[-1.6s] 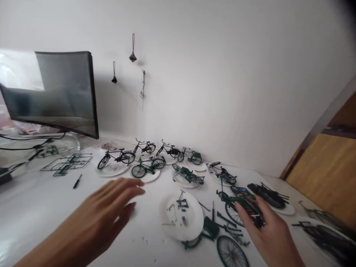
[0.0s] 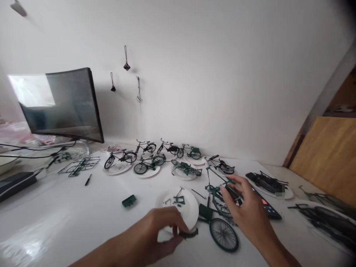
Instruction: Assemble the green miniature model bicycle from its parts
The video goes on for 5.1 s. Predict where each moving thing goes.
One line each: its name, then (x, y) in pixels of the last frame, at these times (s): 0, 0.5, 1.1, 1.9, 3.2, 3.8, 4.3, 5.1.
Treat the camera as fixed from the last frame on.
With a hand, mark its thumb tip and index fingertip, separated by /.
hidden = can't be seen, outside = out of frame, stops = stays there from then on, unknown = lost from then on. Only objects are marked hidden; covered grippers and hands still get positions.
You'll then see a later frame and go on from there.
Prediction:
green miniature bicycle frame with rear wheel: (224, 196) (204, 213) (187, 238) stops
curved green fender: (189, 234) (164, 169) (167, 173) (171, 182) (181, 200) (181, 209) (181, 205) (179, 199)
green miniature front fork: hidden hidden hidden (219, 193) (184, 203) (184, 203) (185, 202) (182, 197)
left hand: (181, 235)/(186, 233) (157, 170)/(161, 167) (160, 172)/(163, 173) (166, 182)/(168, 179) (173, 204)/(177, 197) (176, 210)/(182, 208) (175, 203)/(178, 203) (173, 197)/(175, 197)
right hand: (223, 187)/(226, 178) (208, 199)/(206, 196) (220, 200)/(220, 204) (223, 195)/(220, 193) (187, 208)/(180, 193) (183, 206)/(184, 209) (189, 201)/(190, 205) (197, 204)/(192, 201)

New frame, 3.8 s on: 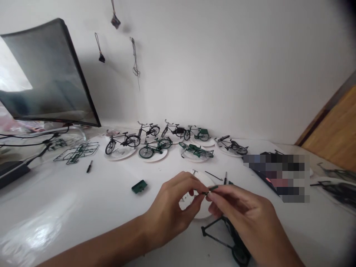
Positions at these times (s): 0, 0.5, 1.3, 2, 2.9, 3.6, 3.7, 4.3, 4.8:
curved green fender: (202, 194) (202, 190) (199, 183) (206, 193) (206, 196) (198, 195) (199, 196) (199, 200) (200, 196)
green miniature front fork: (212, 189) (213, 189) (211, 183) (210, 193) (209, 196) (202, 196) stops
left hand: (202, 197)/(211, 195) (200, 190)/(203, 189) (197, 183)/(198, 183) (201, 195)/(206, 195) (207, 202)/(207, 197) (208, 201)/(205, 193) (207, 203)/(207, 194) (209, 206)/(208, 196) (208, 207)/(205, 194)
right hand: (210, 192)/(209, 195) (218, 187)/(217, 191) (230, 190)/(224, 188) (221, 198)/(214, 194) (211, 196)/(210, 193) (209, 196)/(209, 194) (209, 196)/(209, 194) (209, 196)/(205, 191) (211, 197)/(208, 192)

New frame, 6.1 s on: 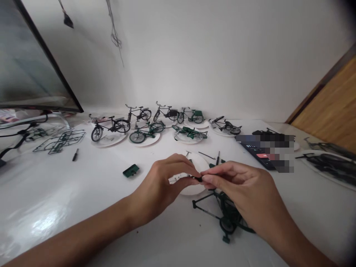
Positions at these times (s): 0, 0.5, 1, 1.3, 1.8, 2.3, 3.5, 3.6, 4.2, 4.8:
curved green fender: (199, 179) (198, 195) (195, 220) (194, 217) (192, 214) (198, 190) (200, 179) (197, 180) (196, 185) (192, 176)
green miniature front fork: (201, 179) (196, 184) (196, 205) (194, 204) (192, 203) (196, 196) (201, 179) (200, 180) (199, 185) (195, 177)
left hand: (200, 181)/(203, 179) (199, 178)/(203, 176) (202, 197)/(207, 188) (199, 196)/(203, 188) (196, 195)/(201, 182) (199, 199)/(203, 183) (202, 178)/(200, 176) (200, 183)/(200, 182) (199, 188)/(195, 199) (195, 179)/(196, 188)
right hand: (202, 172)/(205, 175) (203, 175)/(208, 180) (209, 213)/(218, 210) (208, 209)/(217, 218) (199, 205)/(207, 213) (213, 211)/(206, 206) (205, 177)/(209, 177) (205, 178)/(208, 179) (203, 180)/(205, 185) (204, 178)/(203, 178)

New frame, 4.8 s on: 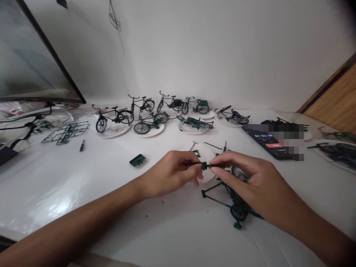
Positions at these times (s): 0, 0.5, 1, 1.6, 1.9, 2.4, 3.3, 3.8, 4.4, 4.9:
curved green fender: (201, 165) (202, 165) (205, 168) (180, 135) (171, 128) (168, 127) (168, 131) (169, 130) (170, 132) (185, 137)
green miniature front fork: (204, 165) (205, 166) (208, 168) (184, 135) (175, 127) (171, 125) (172, 130) (173, 129) (174, 131) (189, 135)
left hand: (205, 168)/(205, 177) (204, 168)/(204, 176) (206, 169)/(207, 180) (182, 135)/(182, 147) (172, 128)/(173, 138) (168, 128)/(169, 138) (170, 131)/(171, 140) (170, 132)/(172, 140) (171, 133)/(173, 140) (188, 137)/(192, 147)
right hand: (213, 167)/(212, 167) (210, 165)/(209, 165) (213, 166)/(212, 169) (221, 155)/(221, 153) (207, 160)/(205, 159) (191, 151)/(189, 160) (197, 154)/(191, 164) (193, 154)/(188, 163) (188, 153)/(187, 161) (205, 138)/(209, 139)

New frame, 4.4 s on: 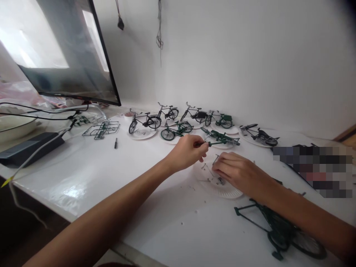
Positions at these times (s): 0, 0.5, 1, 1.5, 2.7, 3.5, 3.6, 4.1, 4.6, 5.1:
curved green fender: (206, 145) (225, 153) (239, 161) (237, 161) (240, 172) (233, 170) (233, 170) (233, 173) (226, 164) (216, 155)
green miniature front fork: (210, 145) (230, 152) (244, 160) (243, 161) (247, 172) (241, 171) (241, 171) (241, 174) (234, 164) (224, 155)
left hand: (208, 146)/(208, 153) (230, 154)/(230, 163) (246, 165)/(249, 175) (247, 166)/(251, 176) (249, 176)/(250, 187) (243, 177)/(243, 172) (244, 179)/(243, 173) (245, 181)/(243, 175) (239, 168)/(233, 164) (227, 158)/(220, 154)
right hand: (219, 168)/(217, 176) (253, 158)/(259, 161) (257, 164)/(267, 168) (257, 166)/(268, 170) (252, 171)/(249, 168) (256, 165)/(245, 169) (253, 167)/(243, 169) (251, 170)/(241, 171) (282, 153)/(277, 159) (265, 166)/(255, 164)

